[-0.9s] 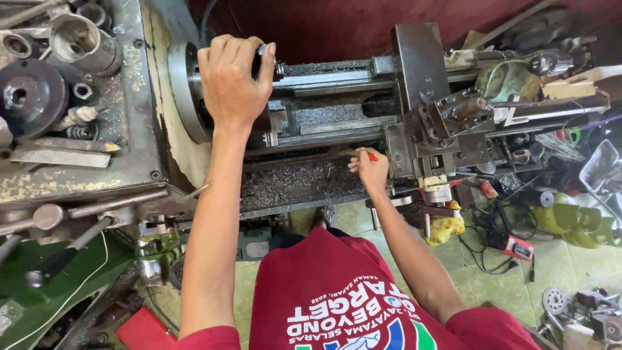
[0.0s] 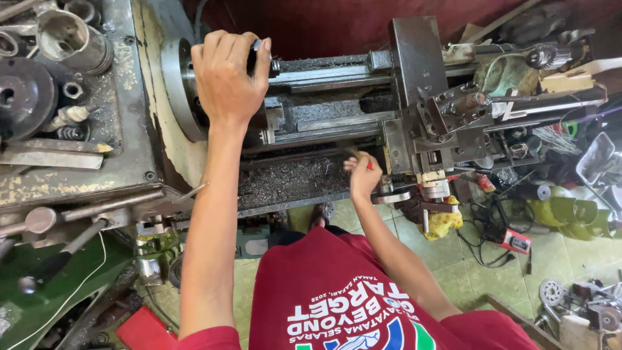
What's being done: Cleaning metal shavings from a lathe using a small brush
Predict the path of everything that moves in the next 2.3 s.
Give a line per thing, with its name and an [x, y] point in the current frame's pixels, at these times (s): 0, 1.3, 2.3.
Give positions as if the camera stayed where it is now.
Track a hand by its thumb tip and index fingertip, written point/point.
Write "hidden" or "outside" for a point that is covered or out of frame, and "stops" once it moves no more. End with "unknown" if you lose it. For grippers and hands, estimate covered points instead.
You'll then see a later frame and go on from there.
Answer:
right hand: [363, 156]/[356, 152] [354, 178]/[353, 168] [354, 175]/[352, 169]

